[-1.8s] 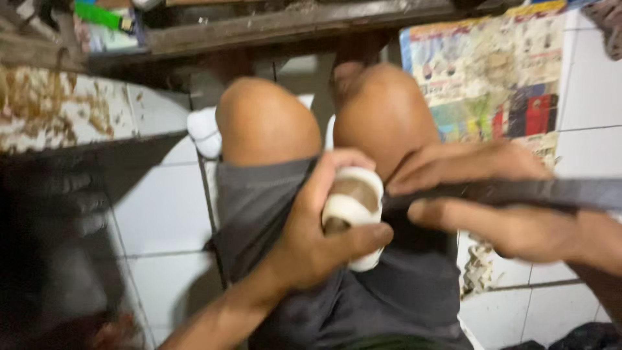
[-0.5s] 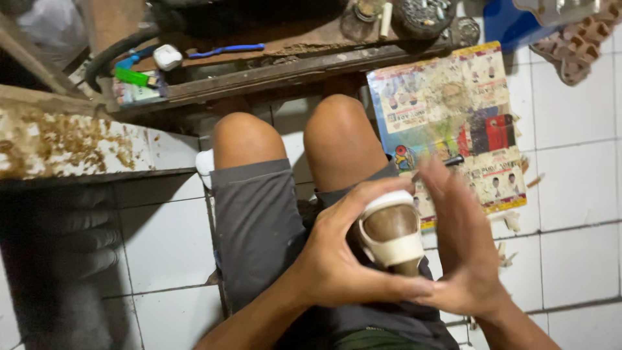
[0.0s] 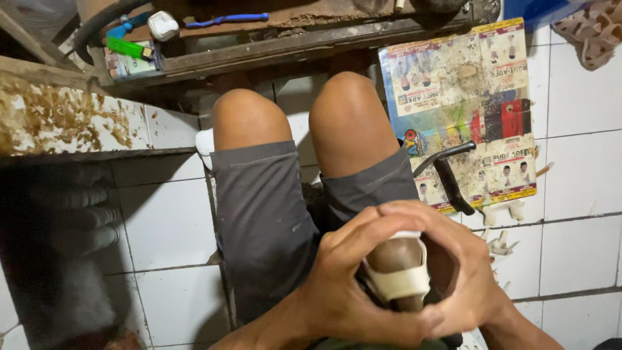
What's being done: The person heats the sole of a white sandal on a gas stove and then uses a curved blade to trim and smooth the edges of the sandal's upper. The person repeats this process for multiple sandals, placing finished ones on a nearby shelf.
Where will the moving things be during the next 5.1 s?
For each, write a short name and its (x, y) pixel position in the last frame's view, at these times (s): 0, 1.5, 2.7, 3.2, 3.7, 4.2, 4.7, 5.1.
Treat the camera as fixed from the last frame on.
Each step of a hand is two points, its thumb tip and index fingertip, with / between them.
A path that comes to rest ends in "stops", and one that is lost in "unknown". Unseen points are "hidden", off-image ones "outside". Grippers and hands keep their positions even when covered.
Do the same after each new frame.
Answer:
cream sandal with white sole on a last: (397, 267) (422, 182) (281, 209) (292, 230) (306, 248) (304, 261) (320, 247) (330, 256)
left hand: (436, 318)/(421, 224) (404, 243)/(407, 161) (248, 226)/(261, 160) (286, 246)/(245, 199) (309, 281)/(246, 233) (301, 283)/(244, 236) (317, 253)/(278, 175) (266, 224)/(314, 189)
right hand: (406, 322)/(386, 211) (417, 204)/(409, 146) (338, 233)/(315, 181) (316, 299)/(321, 194) (348, 306)/(341, 211) (345, 317)/(345, 217) (355, 287)/(327, 243) (384, 303)/(317, 252)

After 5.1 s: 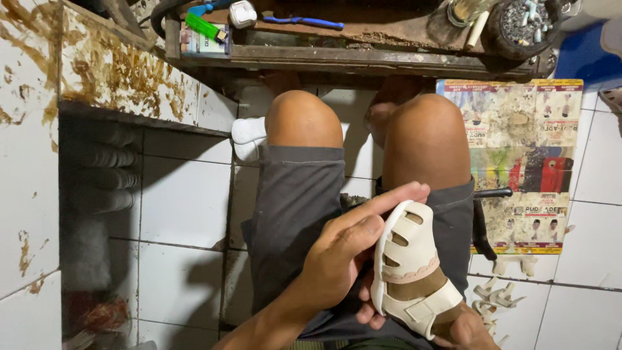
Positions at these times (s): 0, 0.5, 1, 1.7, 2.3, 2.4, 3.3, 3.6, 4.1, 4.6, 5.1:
cream sandal with white sole on a last: (413, 267) (435, 259) (428, 265) (423, 270) (455, 277) (478, 224) (507, 149) (502, 149) (548, 139) (554, 147) (502, 219)
left hand: (372, 220)/(415, 196) (426, 271)/(388, 220) (416, 259)/(400, 235) (406, 282)/(398, 211) (413, 292)/(414, 220) (411, 273)/(395, 184) (390, 229)/(394, 193) (388, 229)/(391, 195) (385, 224)/(390, 195) (445, 190)/(444, 161) (523, 248)/(525, 201)
right hand: (470, 328)/(371, 262) (459, 339)/(419, 244) (438, 340)/(416, 251) (440, 338)/(439, 237) (472, 337)/(474, 238) (497, 263)/(502, 201) (525, 166)/(568, 151) (512, 171)/(557, 152) (562, 160)/(533, 144) (551, 189)/(540, 186) (547, 237)/(558, 169)

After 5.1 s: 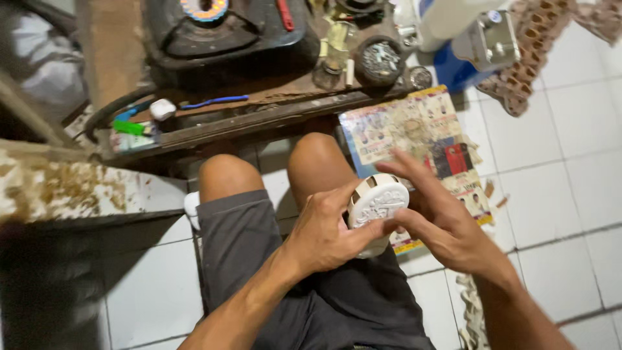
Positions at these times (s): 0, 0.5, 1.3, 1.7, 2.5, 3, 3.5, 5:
cream sandal with white sole on a last: (376, 209) (361, 274) hidden outside hidden hidden hidden hidden
cream sandal upper on a brown last: hidden hidden hidden hidden hidden (201, 349) (335, 94) (308, 108)
left hand: (385, 225)/(381, 191) (338, 283)/(363, 228) unknown
right hand: (405, 211)/(398, 161) (390, 247)/(363, 215) (255, 142)/(247, 138) (239, 150)/(240, 138) (181, 288)/(166, 281) (177, 294)/outside (337, 58)/(308, 64) (329, 69)/(294, 73)

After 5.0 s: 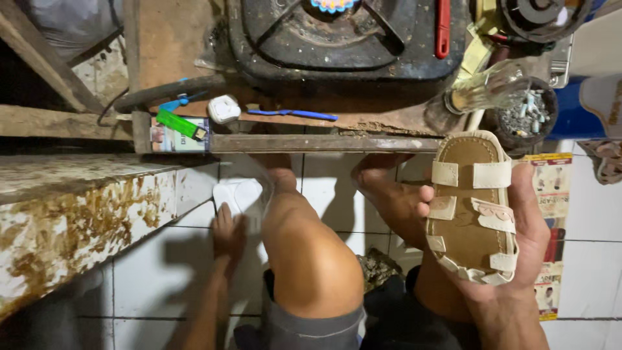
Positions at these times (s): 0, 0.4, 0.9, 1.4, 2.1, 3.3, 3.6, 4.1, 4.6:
cream sandal upper on a brown last: (471, 209) (445, 204) (448, 189) (434, 180) (440, 193) outside outside outside (358, 38)
white rubber sole: (238, 199) (236, 201) (165, 189) outside outside (371, 171) (399, 172) (391, 175) (366, 164)
left hand: (243, 224)/(239, 209) (251, 237)/(242, 221) (167, 192)/(185, 153) outside outside (370, 163)/(391, 137) (396, 151)/(415, 124) (333, 143)/(382, 102) (275, 131)/(354, 82)
right hand: (530, 170)/(467, 151) (498, 157)/(425, 153) (500, 151)/(443, 137) (479, 143)/(422, 136) (491, 153)/(429, 143) outside outside outside unknown

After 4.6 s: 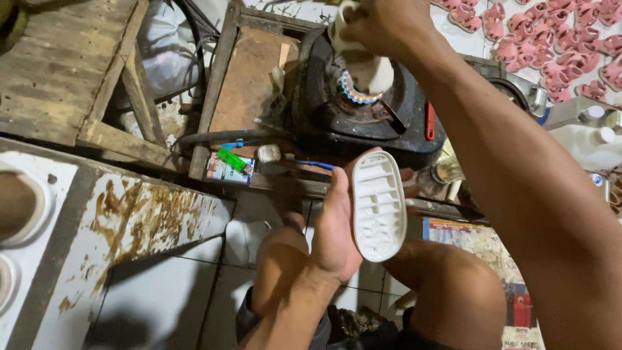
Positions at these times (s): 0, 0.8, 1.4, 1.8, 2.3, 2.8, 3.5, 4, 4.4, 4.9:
cream sandal upper on a brown last: (381, 125) (447, 345) outside outside outside outside outside outside outside outside
white rubber sole: (378, 206) (361, 320) (388, 346) (377, 322) outside outside outside outside outside outside
left hand: (332, 168)/(380, 148) (321, 293)/(357, 251) outside/(385, 310) (360, 332)/(375, 291) outside/(392, 324) outside outside outside outside outside

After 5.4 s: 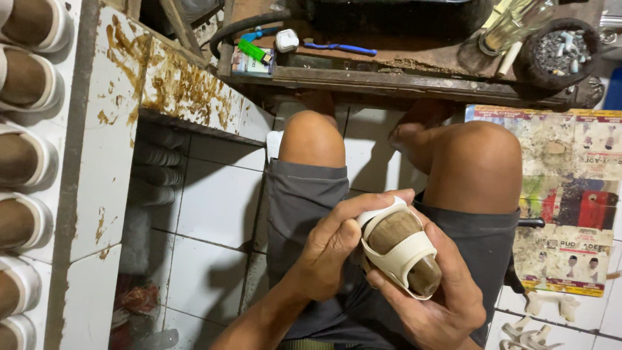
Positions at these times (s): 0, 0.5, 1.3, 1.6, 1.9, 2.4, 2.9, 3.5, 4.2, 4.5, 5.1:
cream sandal upper on a brown last: (400, 251) (399, 252) (399, 254) (403, 254) (414, 254) (451, 287) outside (402, 346) (396, 347) (401, 346) (394, 208)
white rubber sole: (380, 212) (376, 217) (374, 221) (378, 220) (390, 220) (431, 255) (401, 307) (398, 295) (394, 303) (391, 307) (418, 216)
left hand: (350, 227)/(388, 202) (347, 233)/(383, 205) (349, 239)/(376, 211) (354, 239)/(382, 211) (348, 216)/(372, 171) (393, 315)/(418, 248) (393, 312)/(410, 296) (372, 296)/(400, 295) (363, 307)/(385, 309) (385, 348)/(390, 311) (420, 247)/(403, 172)
right hand: (372, 274)/(431, 224) (373, 275)/(428, 225) (379, 280)/(429, 227) (381, 282)/(431, 227) (389, 281)/(435, 238) (474, 316)/(484, 276) outside/(437, 319) (420, 346)/(432, 303) (405, 349)/(421, 309) (405, 347)/(430, 298) (398, 283)/(431, 225)

